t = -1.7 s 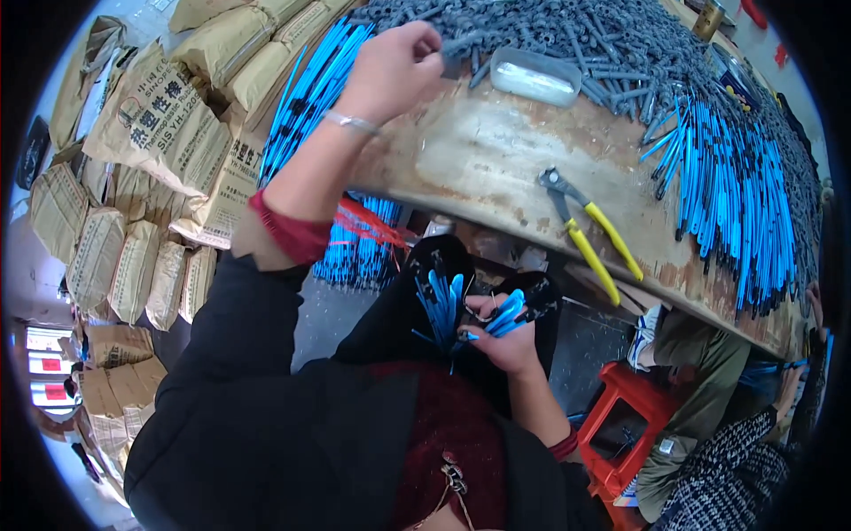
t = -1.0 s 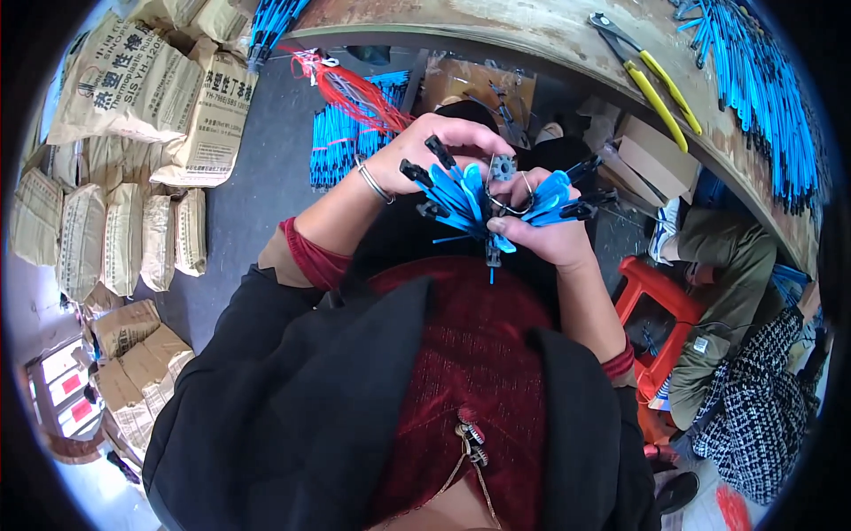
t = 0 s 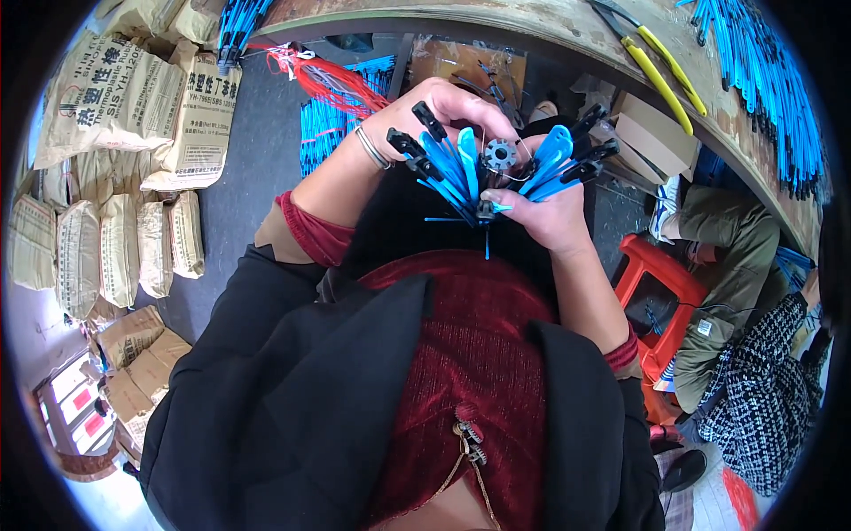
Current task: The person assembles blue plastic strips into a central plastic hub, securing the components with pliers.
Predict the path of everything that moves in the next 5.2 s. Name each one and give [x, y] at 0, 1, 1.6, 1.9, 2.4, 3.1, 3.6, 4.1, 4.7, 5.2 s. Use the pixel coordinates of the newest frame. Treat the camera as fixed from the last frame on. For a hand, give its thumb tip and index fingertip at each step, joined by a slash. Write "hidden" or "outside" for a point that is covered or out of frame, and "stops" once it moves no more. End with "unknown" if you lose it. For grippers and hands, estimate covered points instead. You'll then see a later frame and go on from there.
umbrella rib assembly of blue strips: [492, 179] [506, 152] [526, 209] [524, 210] [539, 215] [534, 208] [526, 212] [537, 168] [518, 165] [514, 162]
grey plastic hub: [500, 157] [514, 139] [534, 182] [536, 190] [556, 189] [545, 185] [536, 195] [547, 162] [521, 165] [515, 172]
left hand: [483, 157]/[515, 137] [504, 161]/[516, 124] [523, 195]/[532, 165] [527, 199]/[536, 171] [546, 205]/[550, 174] [531, 189]/[551, 156] [523, 170]/[559, 126] [496, 159]/[510, 105] [519, 187]/[503, 145] [513, 200]/[495, 155]
right hand: [483, 201]/[510, 158] [492, 171]/[526, 135] [556, 228]/[544, 208] [547, 228]/[547, 202] [549, 217]/[566, 192] [532, 220]/[541, 176] [524, 234]/[503, 149] [513, 196]/[521, 140] [522, 176]/[554, 128] [515, 203]/[518, 153]

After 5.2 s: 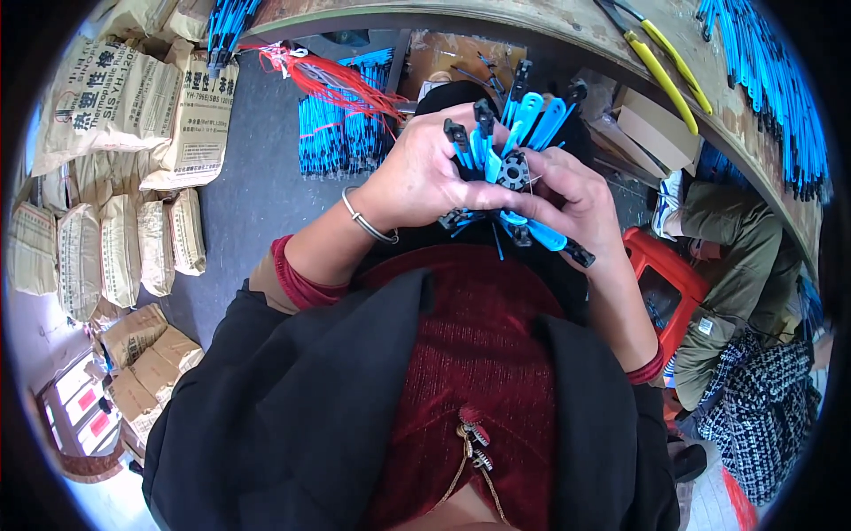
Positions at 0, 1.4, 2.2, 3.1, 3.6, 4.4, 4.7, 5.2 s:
umbrella rib assembly of blue strips: [512, 162] [517, 147] [556, 164] [507, 151] [523, 178] [534, 193] [531, 188] [523, 180]
grey plastic hub: [513, 173] [517, 153] hidden [498, 145] [503, 162] [513, 197] [518, 187] [511, 185]
yellow-handled pliers: [654, 53] [654, 53] [654, 53] [654, 53] [624, 37] [579, 252] [582, 242] [569, 253]
left hand: [510, 202]/[491, 155] [530, 172]/[528, 118] [553, 194]/[557, 140] [508, 172]/[509, 134] [522, 204]/[526, 184] [535, 227]/[543, 195] [534, 229]/[547, 193] [514, 232]/[538, 194]
right hand: [513, 204]/[516, 153] [527, 185]/[527, 163] [553, 187]/[557, 170] [546, 181]/[544, 184] [629, 67]/[655, 29] [581, 294]/[587, 214] [597, 283]/[582, 202] [582, 315]/[553, 247]

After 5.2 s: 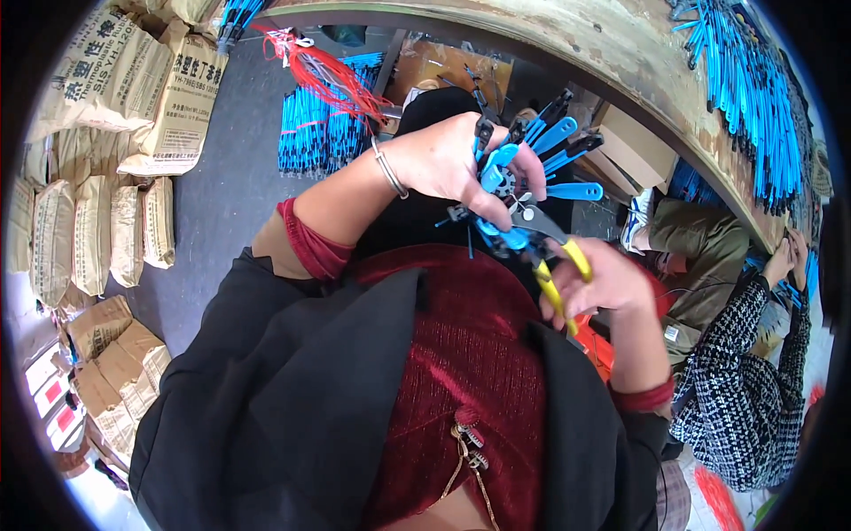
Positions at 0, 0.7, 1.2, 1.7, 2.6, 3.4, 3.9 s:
umbrella rib assembly of blue strips: [516, 179] [511, 176] [517, 178] [515, 162] [513, 162] [503, 116] outside
grey plastic hub: [504, 183] [503, 180] [508, 175] [509, 165] [509, 168] hidden hidden
yellow-handled pliers: [551, 252] [541, 258] [553, 253] [555, 235] [553, 227] [666, 195] [642, 138]
left hand: [505, 227]/[528, 193] [507, 218]/[532, 191] [511, 208]/[532, 183] [521, 200]/[537, 169] [511, 210]/[524, 177] [521, 102]/[514, 79] unknown
right hand: [563, 309]/[536, 246] [558, 321]/[513, 274] [575, 311]/[541, 270] [574, 290]/[547, 239] [562, 244]/[558, 212] [645, 227]/[644, 210] [637, 167]/[644, 136]

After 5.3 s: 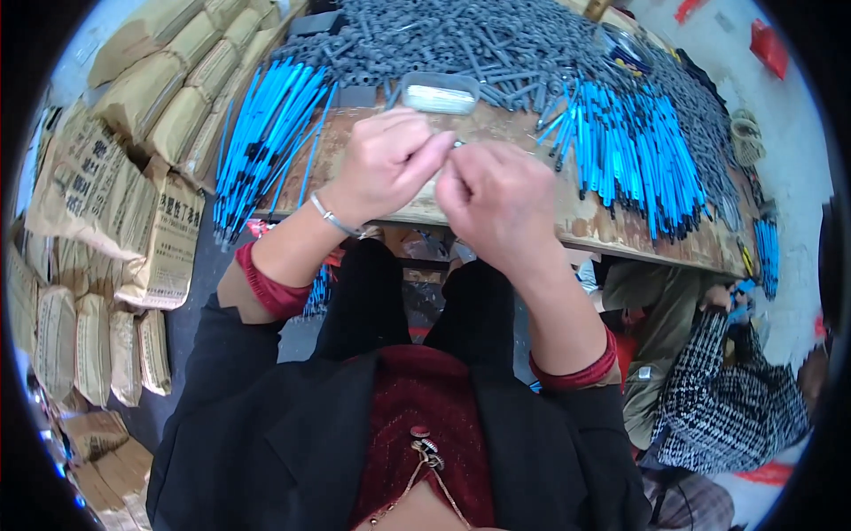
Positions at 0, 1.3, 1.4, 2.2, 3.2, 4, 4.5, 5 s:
yellow-handled pliers: [459, 149] [513, 161] stops
bunch of loose blue strips with black tips: hidden [640, 87] [638, 81] [490, 178] [479, 182] [474, 201] [479, 183] [475, 168]
left hand: [451, 152]/[414, 160] [527, 195]/[530, 162] [516, 172]/[519, 148] [473, 150]/[486, 144] [472, 152]/[483, 147] [470, 165]/[481, 162] [469, 142]/[483, 139] [469, 145]/[469, 126]
right hand: [451, 169]/[463, 172] [636, 105]/[642, 111] [637, 100]/[639, 107] [608, 131]/[621, 144] [568, 121]/[572, 118] [586, 137]/[595, 140] [586, 164]/[576, 168] [614, 129]/[624, 129]

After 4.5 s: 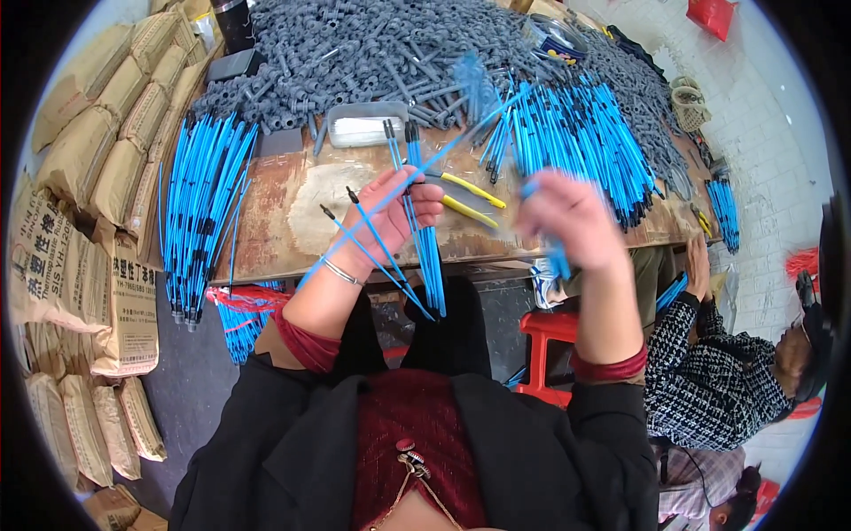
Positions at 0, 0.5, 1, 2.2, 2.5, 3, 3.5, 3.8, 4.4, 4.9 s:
bunch of loose blue strips with black tips: [419, 223] [413, 210] [382, 261] [385, 221] [363, 230] [369, 238] [376, 229] [390, 223] [385, 229] [400, 226]
left hand: [402, 181]/[417, 175] [402, 187]/[400, 163] [395, 238]/[404, 221] [375, 216]/[381, 208] [346, 221]/[359, 212] [354, 207]/[366, 198] [353, 194]/[372, 184] [370, 204]/[387, 191] [372, 213]/[387, 196] [407, 199]/[406, 182]
right hand: [528, 190]/[518, 193] [550, 129]/[561, 127] [584, 117]/[592, 127] [548, 122]/[555, 121] [546, 123]/[552, 119] [538, 102]/[553, 103] [449, 229]/[445, 213] [500, 173]/[504, 168] [571, 113]/[575, 121] [441, 240]/[450, 222]

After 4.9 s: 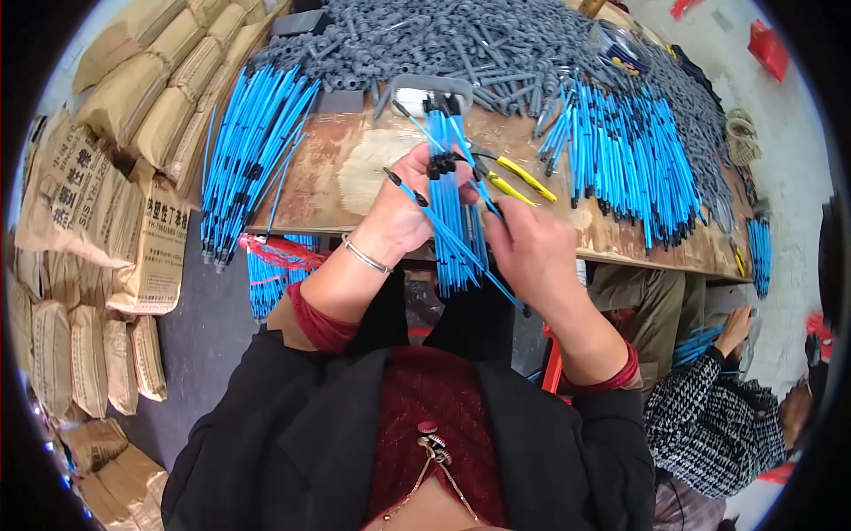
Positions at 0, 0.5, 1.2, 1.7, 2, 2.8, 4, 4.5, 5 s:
bunch of loose blue strips with black tips: [449, 196] [440, 207] [426, 206] [429, 202] [440, 217] [404, 337] [400, 233] stops
left hand: [461, 171]/[462, 154] [439, 192]/[444, 175] [425, 191]/[436, 178] [425, 177]/[440, 168] [451, 204]/[458, 188] [429, 295]/[443, 284] [413, 236]/[424, 226] [420, 236]/[429, 227] [419, 232]/[427, 221]
right hand: [489, 217]/[500, 201] [594, 139]/[596, 132] [620, 127]/[620, 128] [508, 211]/[500, 226] [465, 238]/[466, 241] [397, 282]/[376, 247] [426, 104]/[423, 111] [424, 207]/[426, 193] [462, 209]/[462, 200]

